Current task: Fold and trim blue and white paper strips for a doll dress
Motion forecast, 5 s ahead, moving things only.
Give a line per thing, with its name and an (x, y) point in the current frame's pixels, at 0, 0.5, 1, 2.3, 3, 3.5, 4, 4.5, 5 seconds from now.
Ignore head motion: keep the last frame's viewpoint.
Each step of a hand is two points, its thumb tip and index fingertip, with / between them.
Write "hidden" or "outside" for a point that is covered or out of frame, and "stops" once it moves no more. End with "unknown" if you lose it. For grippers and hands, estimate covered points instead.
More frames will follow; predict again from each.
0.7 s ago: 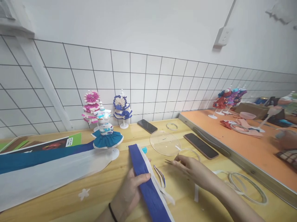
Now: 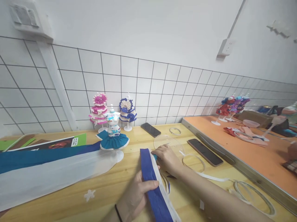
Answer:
black and yellow thread snips: (171, 176) (171, 176) (171, 176) (177, 173) (172, 167) (174, 170) (170, 180) (169, 185) (169, 184)
small turquoise pleated paper piece: (155, 157) (170, 155) (167, 134) (163, 141) stops
left hand: (160, 183)/(158, 168) (152, 177)/(154, 162) (159, 186)/(160, 169) (157, 175)/(151, 156) (154, 172)/(149, 164) (157, 172)/(151, 162) (154, 168)/(148, 159) (159, 172)/(153, 166) (164, 177)/(158, 168)
right hand: (157, 157)/(151, 156) (169, 149)/(166, 148) (167, 132)/(167, 129) (182, 174)/(176, 174) (162, 176)/(164, 178) (167, 173)/(166, 177) (171, 176)/(169, 196) (167, 176)/(165, 194) (167, 178)/(170, 200)

